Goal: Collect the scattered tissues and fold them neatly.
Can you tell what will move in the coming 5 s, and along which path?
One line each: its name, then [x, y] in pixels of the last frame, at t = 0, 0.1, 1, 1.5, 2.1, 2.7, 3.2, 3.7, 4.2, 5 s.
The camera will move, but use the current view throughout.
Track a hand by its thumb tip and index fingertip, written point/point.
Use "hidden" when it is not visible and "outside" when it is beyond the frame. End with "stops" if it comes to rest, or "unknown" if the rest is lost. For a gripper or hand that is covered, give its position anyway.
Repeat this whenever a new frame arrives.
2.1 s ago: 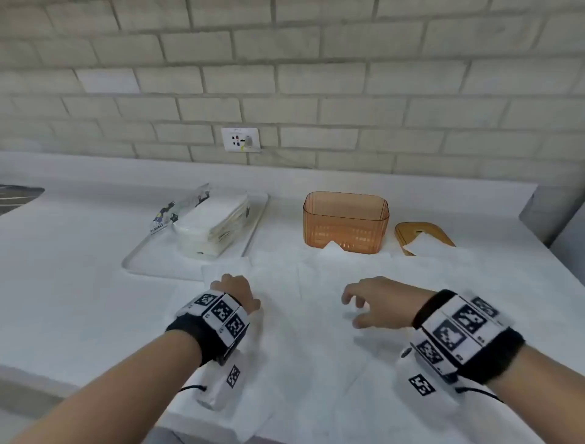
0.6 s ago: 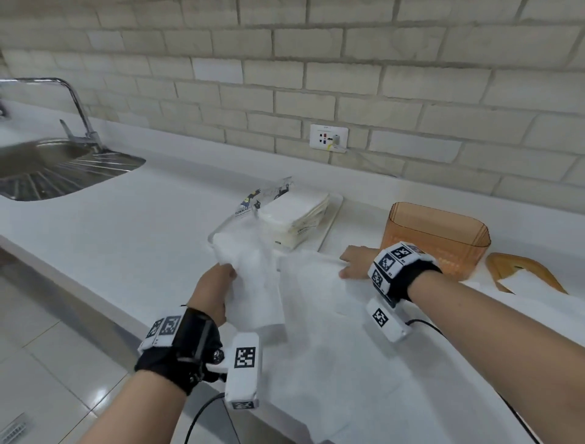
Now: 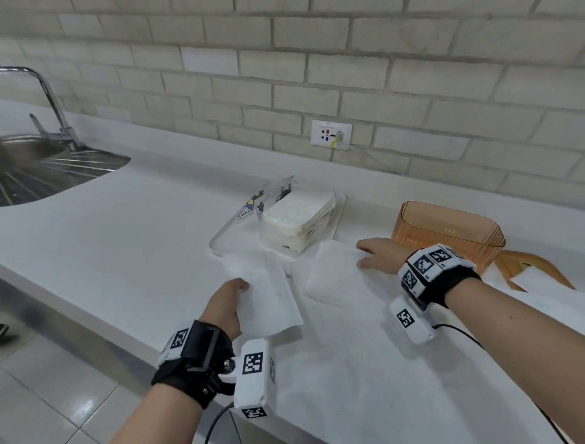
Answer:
stack of white tissues: [265, 293] [268, 294] [317, 280] [326, 281] [281, 290] [247, 322] [236, 321] [230, 312] [247, 304] [232, 297]
white tissue: [340, 273] [352, 256] hidden hidden hidden hidden hidden hidden hidden hidden
white tissue: hidden hidden hidden hidden [363, 406] [359, 411] [347, 327] [330, 310] [320, 244] hidden
left hand: [252, 287]/[257, 286] [254, 287]/[259, 283] [288, 281]/[300, 270] [302, 271]/[319, 271] [259, 288]/[263, 269] [224, 315]/[228, 298] [213, 314]/[217, 296] [207, 307]/[213, 292] [224, 294]/[230, 281] [208, 291]/[210, 278]
right hand: [357, 261]/[361, 260] [360, 242]/[359, 239] [344, 268]/[331, 264] [349, 264]/[337, 255] [363, 316]/[349, 296] [360, 380]/[350, 361] [355, 311]/[360, 309] [331, 312]/[341, 287] [331, 230]/[320, 229] [323, 271]/[327, 262]

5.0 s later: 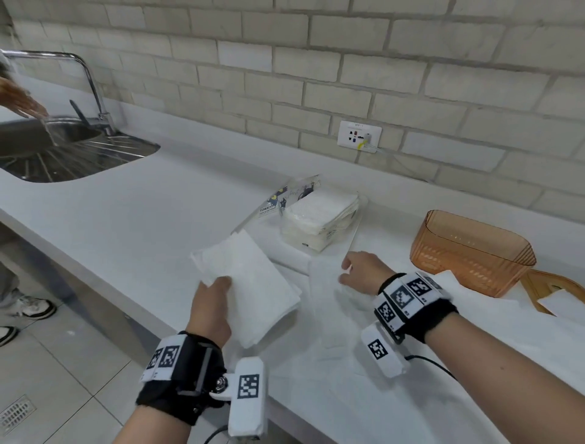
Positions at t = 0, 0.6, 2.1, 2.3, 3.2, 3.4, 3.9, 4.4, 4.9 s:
stack of white tissues: [250, 287] [238, 302] [296, 318] [304, 322] [293, 330] [297, 330] [337, 310] [338, 308] [286, 294]
white tissue: hidden hidden [388, 347] [387, 350] [419, 305] [419, 305] [403, 246] hidden hidden
left hand: [229, 280]/[231, 267] [216, 294]/[219, 282] [275, 307]/[276, 292] [283, 309]/[282, 293] [272, 323]/[270, 309] [278, 319]/[276, 308] [316, 299]/[313, 285] [320, 300]/[320, 282] [269, 289]/[269, 273]
right hand: [341, 272]/[346, 264] [341, 258]/[351, 258] [391, 341]/[380, 303] [389, 339]/[382, 324] [425, 299]/[406, 276] [425, 301]/[409, 278] [408, 241]/[398, 229] [347, 274]/[357, 289] [408, 293]/[383, 277]

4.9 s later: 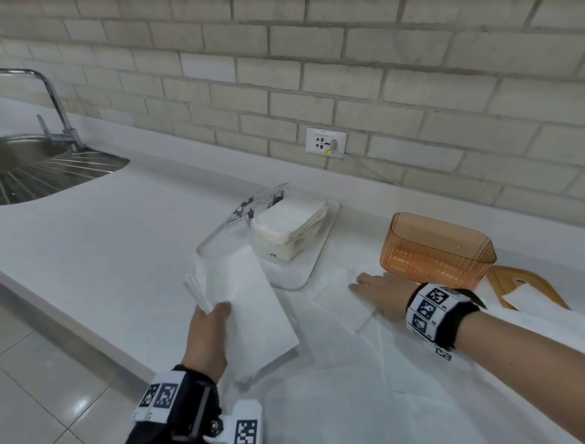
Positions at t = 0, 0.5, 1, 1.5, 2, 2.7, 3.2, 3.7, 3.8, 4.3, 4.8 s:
stack of white tissues: [249, 309] [251, 308] [216, 315] [184, 331] [187, 343] [162, 356] [187, 328] [240, 317] [246, 315] [254, 304] [205, 284]
white tissue: [346, 298] [336, 286] [343, 279] [296, 329] [313, 293] [263, 349] [269, 262] hidden hidden hidden hidden
left hand: [230, 305]/[231, 288] [234, 303]/[235, 286] [199, 313]/[199, 295] [161, 329]/[160, 314] [164, 340]/[170, 325] [141, 351]/[146, 334] [163, 319]/[166, 301] [201, 272]/[237, 273] [204, 275]/[239, 278] [237, 271]/[244, 266] [188, 268]/[194, 257]
right hand: [375, 298]/[351, 284] [370, 284]/[354, 284] [345, 272]/[351, 280] [309, 330]/[300, 301] [305, 286]/[303, 277] [268, 342]/[260, 328] [269, 246]/[259, 237] [261, 277]/[272, 267] [266, 283]/[274, 280] [277, 275]/[278, 286] [281, 331]/[275, 315]

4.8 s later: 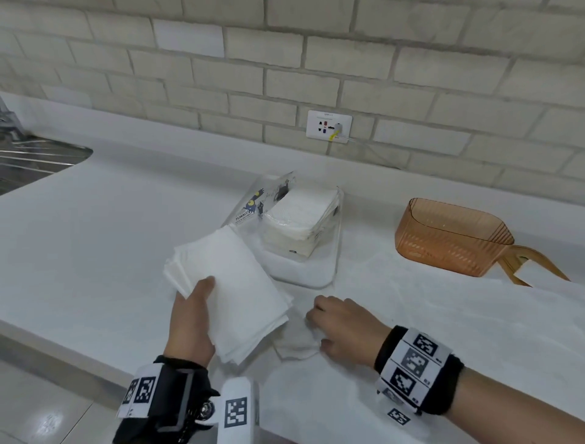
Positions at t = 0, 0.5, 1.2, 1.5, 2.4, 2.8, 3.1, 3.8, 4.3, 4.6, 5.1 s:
stack of white tissues: [233, 293] [231, 297] [347, 325] [357, 351] [306, 311] [312, 322] [340, 323] [373, 325] [460, 318] [466, 324] [479, 280]
white tissue: [298, 337] [337, 282] [367, 277] [398, 264] hidden hidden hidden hidden hidden hidden hidden
white tissue: hidden hidden hidden hidden [417, 385] [434, 361] [448, 301] [462, 293] [465, 290] hidden hidden
left hand: [213, 277]/[215, 263] [211, 282]/[213, 266] [330, 292]/[332, 275] [341, 304]/[342, 293] [291, 302]/[282, 280] [293, 315]/[286, 292] [324, 314]/[317, 290] [356, 316]/[349, 294] [415, 284]/[439, 277] [468, 289]/[446, 275] [502, 284]/[474, 257]
right hand: [321, 334]/[310, 317] [339, 267]/[327, 263] [375, 240]/[375, 251] [420, 228]/[416, 230] [402, 382]/[410, 368] [424, 328]/[437, 336] [460, 294]/[467, 302] [470, 275]/[464, 253] [485, 284]/[478, 254] [478, 302]/[465, 279] [489, 289]/[492, 250]

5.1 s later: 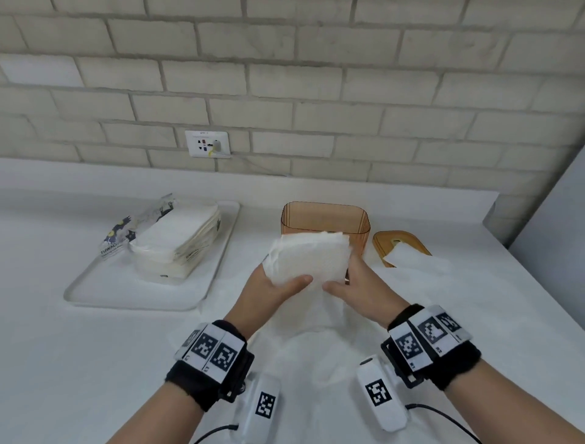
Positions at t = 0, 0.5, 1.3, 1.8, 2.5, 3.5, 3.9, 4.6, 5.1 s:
stack of white tissues: [309, 275] [292, 250] [340, 287] [346, 282] [363, 267] [362, 276] [346, 253] [359, 287] [360, 277]
left hand: [313, 276]/[304, 253] [285, 247]/[294, 239] [317, 297]/[322, 277] [333, 279]/[330, 266] [366, 267]/[362, 247] [363, 277]/[359, 258] [342, 252]/[335, 243] [343, 299]/[344, 282] [340, 280]/[341, 264]
right hand: [321, 281]/[326, 243] [324, 280]/[322, 271] [364, 298]/[367, 272] [369, 285]/[364, 267] [368, 272]/[365, 244] [360, 297]/[354, 274] [378, 271]/[363, 257] [380, 298]/[380, 277] [387, 279]/[384, 259]

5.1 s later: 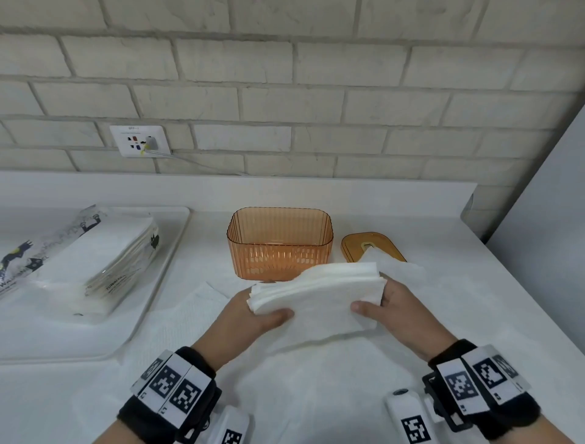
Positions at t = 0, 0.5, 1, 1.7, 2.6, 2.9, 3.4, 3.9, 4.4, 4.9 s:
stack of white tissues: [317, 304] [314, 304] [325, 299] [336, 291] [325, 305] [333, 288] [327, 293] [322, 313] [322, 302] [322, 290]
left hand: [293, 311]/[294, 289] [287, 314]/[292, 289] [325, 293]/[328, 272] [344, 302]/[334, 262] [309, 254]/[311, 244] [346, 319]/[339, 251] [295, 269]/[298, 256] [305, 328]/[294, 312] [299, 313]/[304, 288] [292, 272]/[291, 268]
right hand: [350, 304]/[347, 279] [349, 307]/[343, 283] [340, 276]/[337, 246] [331, 302]/[328, 275] [336, 311]/[331, 287] [344, 276]/[339, 269] [360, 301]/[352, 276] [353, 317]/[345, 288] [355, 306]/[347, 280] [352, 284]/[346, 262]

